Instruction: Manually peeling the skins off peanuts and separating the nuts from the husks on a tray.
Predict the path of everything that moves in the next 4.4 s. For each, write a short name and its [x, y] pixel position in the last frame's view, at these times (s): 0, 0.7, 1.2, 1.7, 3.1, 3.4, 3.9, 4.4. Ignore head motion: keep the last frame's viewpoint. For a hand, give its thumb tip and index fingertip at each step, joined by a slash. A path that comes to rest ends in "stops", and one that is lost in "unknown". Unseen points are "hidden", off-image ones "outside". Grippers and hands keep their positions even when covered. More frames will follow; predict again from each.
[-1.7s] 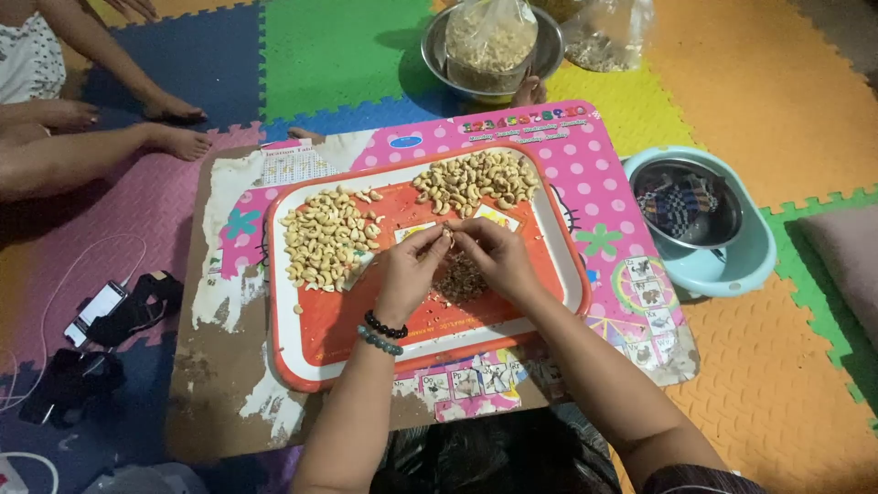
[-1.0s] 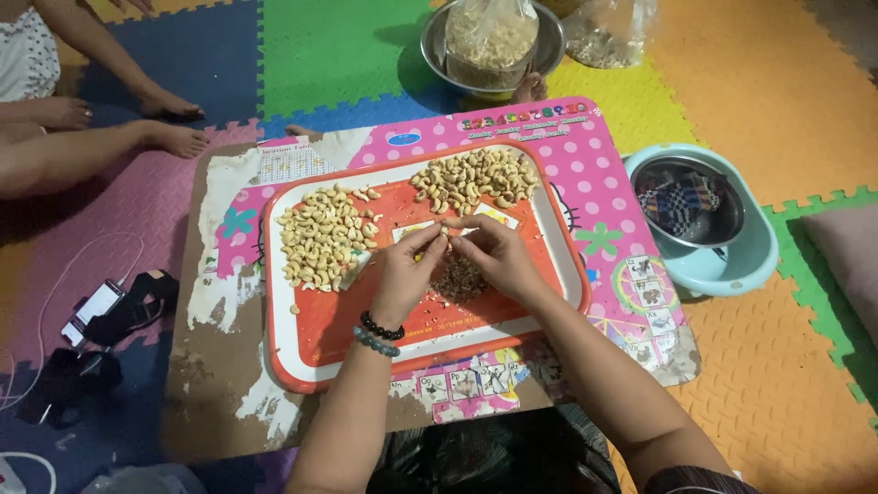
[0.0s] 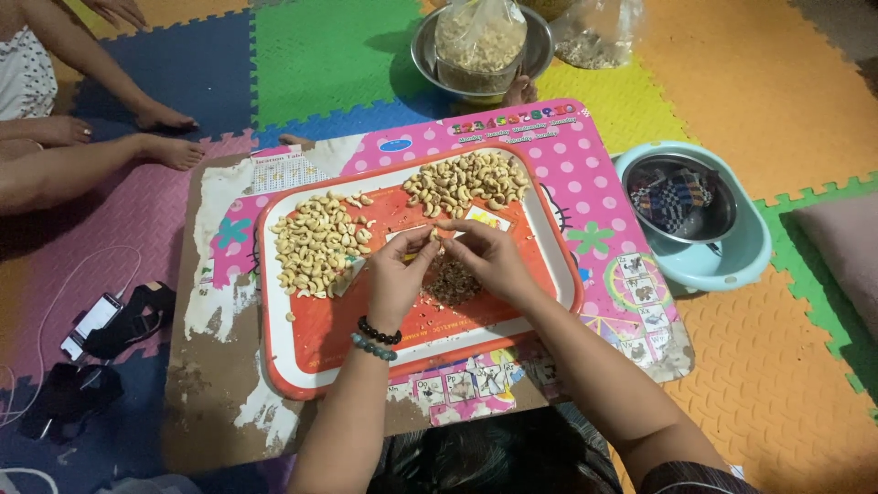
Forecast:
small paring knife: hidden hidden hidden hidden [505, 233] [456, 224] hidden hidden
left hand: [437, 243]/[431, 230] [436, 246]/[431, 230] [435, 246]/[429, 232] [439, 248]/[432, 235] [384, 230]/[369, 205] [427, 241]/[420, 219] [412, 233]/[412, 223] [415, 231]/[415, 222]
right hand: [448, 244]/[444, 224] [453, 236]/[445, 223] [445, 245]/[441, 226] [450, 240]/[444, 231] [461, 228]/[458, 191] [423, 231]/[435, 191] [428, 237]/[421, 221] [427, 237]/[422, 220]

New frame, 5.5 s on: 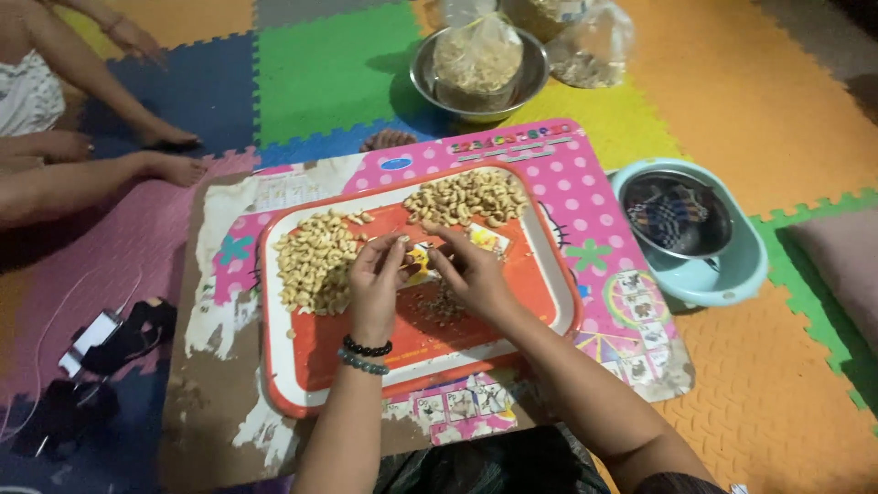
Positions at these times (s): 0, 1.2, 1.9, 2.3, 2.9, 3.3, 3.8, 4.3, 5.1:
cashew nut: [406, 242] [424, 248] [421, 250] [424, 247] [414, 242] [415, 244] stops
left hand: [398, 242]/[401, 238] [425, 257]/[421, 244] [424, 258]/[415, 245] [424, 254]/[416, 242] [407, 246]/[409, 238] [408, 245]/[410, 237] [409, 247]/[411, 239] [411, 248]/[413, 240] [413, 248]/[419, 243]

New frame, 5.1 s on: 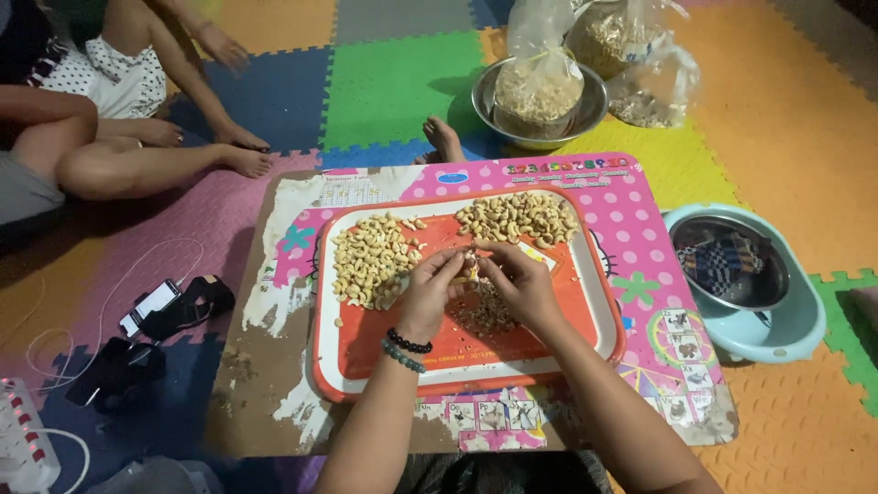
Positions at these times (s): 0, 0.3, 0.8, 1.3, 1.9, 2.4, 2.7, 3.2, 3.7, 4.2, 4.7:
small paring knife: hidden hidden hidden [540, 252] [498, 260] [514, 277] [524, 287] [539, 304] hidden hidden hidden
cashew nut: [469, 255] [469, 256] [439, 246] hidden hidden hidden hidden hidden hidden hidden hidden
cashew nut: hidden hidden hidden [460, 228] [473, 260] stops
left hand: [462, 254]/[467, 250] [462, 253]/[470, 253] [437, 248]/[438, 242] [438, 252]/[439, 239] [473, 271]/[475, 254] [471, 264]/[471, 252] stops
right hand: [480, 260]/[477, 245] [481, 261]/[478, 252] [518, 238]/[514, 224] [471, 242]/[465, 223] [470, 264]/[484, 217] [478, 260]/[485, 234] [480, 262]/[484, 242] [482, 265]/[477, 251] [478, 265]/[476, 249] [481, 260]/[479, 249] [484, 260]/[480, 249]

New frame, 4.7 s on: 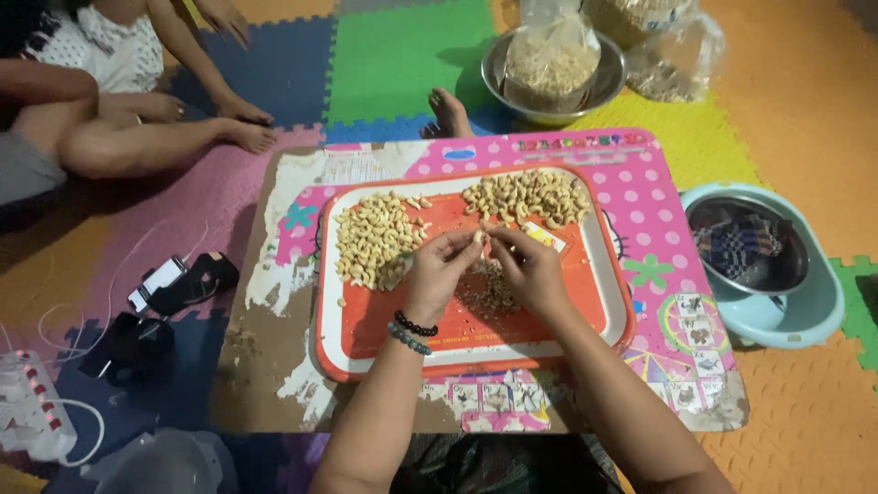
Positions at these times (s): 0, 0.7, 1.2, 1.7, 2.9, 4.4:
left hand: [480, 243]/[475, 234] [475, 243]/[471, 230] [468, 240]/[469, 231] [462, 238]/[461, 226] [499, 252]/[501, 235] [483, 245]/[482, 231]
right hand: [494, 242]/[490, 231] [491, 249]/[491, 230] [489, 247]/[487, 231] [546, 219]/[551, 200] [505, 247]/[513, 207] [498, 248]/[494, 227]

